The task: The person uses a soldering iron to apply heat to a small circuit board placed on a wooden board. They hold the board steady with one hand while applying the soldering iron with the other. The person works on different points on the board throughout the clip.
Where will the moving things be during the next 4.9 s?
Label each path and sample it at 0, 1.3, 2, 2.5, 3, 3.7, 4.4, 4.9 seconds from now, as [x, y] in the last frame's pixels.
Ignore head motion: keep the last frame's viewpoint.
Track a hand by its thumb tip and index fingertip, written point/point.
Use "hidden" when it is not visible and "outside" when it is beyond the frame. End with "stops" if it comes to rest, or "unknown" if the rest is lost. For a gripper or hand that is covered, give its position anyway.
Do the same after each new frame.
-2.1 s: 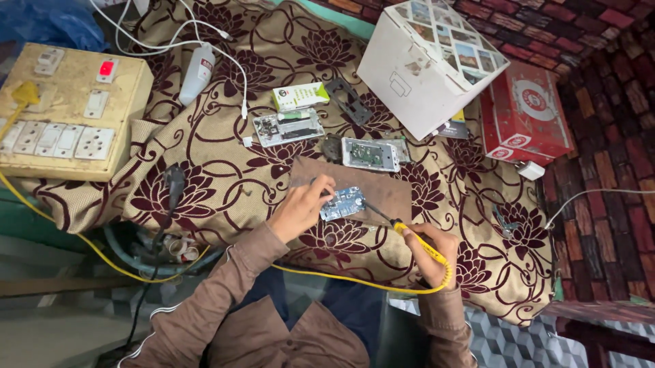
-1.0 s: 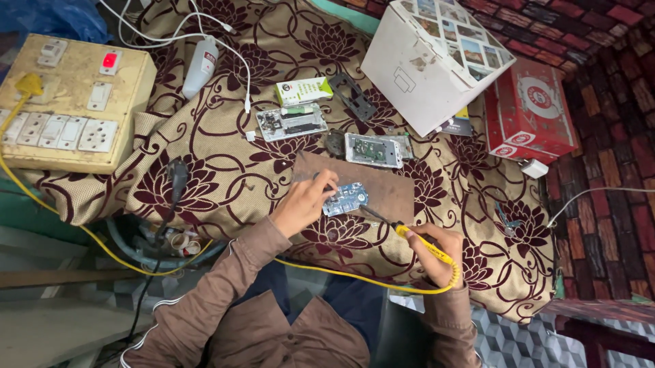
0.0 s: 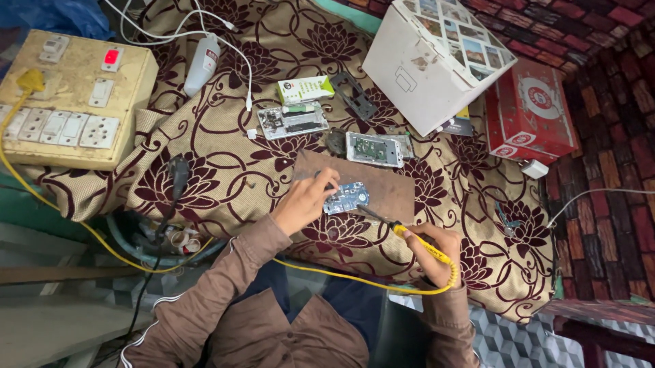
yellow soldering iron: [403, 232] [397, 232] [396, 231] [391, 233] [389, 236] [387, 234] [383, 238] [382, 237]
right hand: [408, 235]/[405, 233] [402, 235]/[400, 233] [401, 236]/[399, 232] [393, 237]/[392, 231] [391, 239]/[390, 235] [389, 237]/[389, 233] [382, 239]/[384, 236] [383, 239]/[385, 238]

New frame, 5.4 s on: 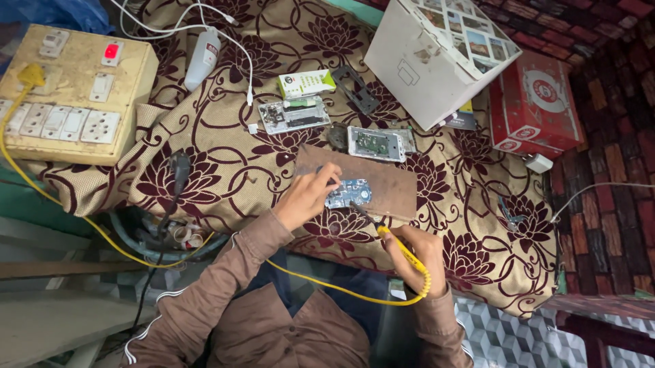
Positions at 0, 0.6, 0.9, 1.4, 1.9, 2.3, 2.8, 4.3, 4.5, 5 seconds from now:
yellow soldering iron: [388, 234] [389, 233] [389, 235] [389, 234] [390, 235] [389, 237] [390, 235] [405, 224] [404, 228] [400, 227]
right hand: [386, 236]/[389, 238] [389, 237]/[389, 236] [390, 237]/[391, 236] [389, 236]/[390, 236] [389, 237]/[390, 237] [388, 239]/[387, 236] [388, 237]/[391, 239] [408, 225]/[407, 225] [402, 231]/[404, 226] [400, 233]/[403, 225]

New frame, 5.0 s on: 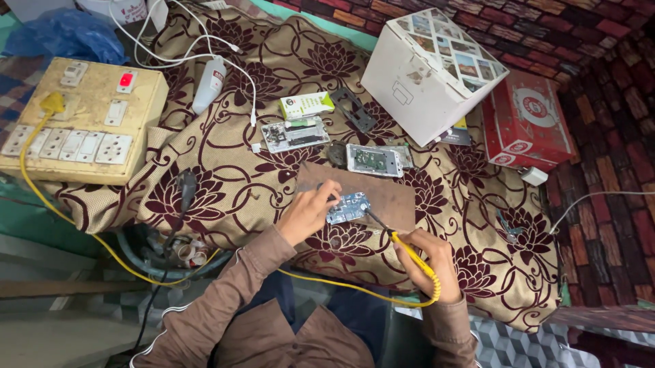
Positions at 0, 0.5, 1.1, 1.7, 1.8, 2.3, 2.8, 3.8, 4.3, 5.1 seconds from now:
yellow soldering iron: [398, 240] [405, 236] [406, 236] [414, 232] [411, 233] [406, 234] [399, 234] [403, 232] stops
right hand: [398, 246]/[401, 238] [412, 235]/[410, 247] [413, 234]/[410, 247] [423, 232]/[419, 240] [418, 233]/[416, 243] [414, 233]/[410, 244] [403, 234]/[402, 236] [409, 234]/[407, 235] stops

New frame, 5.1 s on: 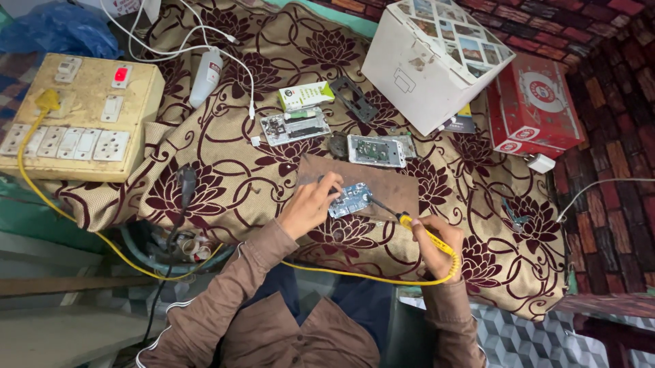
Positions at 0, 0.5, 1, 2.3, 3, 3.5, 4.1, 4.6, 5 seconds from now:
yellow soldering iron: [408, 222] [407, 223] [410, 224] [413, 224] [423, 219] [406, 228] [397, 230] [395, 232] [393, 235]
right hand: [415, 222]/[413, 226] [413, 224]/[411, 226] [418, 224]/[415, 228] [421, 223]/[417, 229] [433, 220]/[428, 223] [415, 227]/[411, 234] [404, 230]/[401, 236] [402, 233]/[400, 235] [398, 235]/[399, 238]

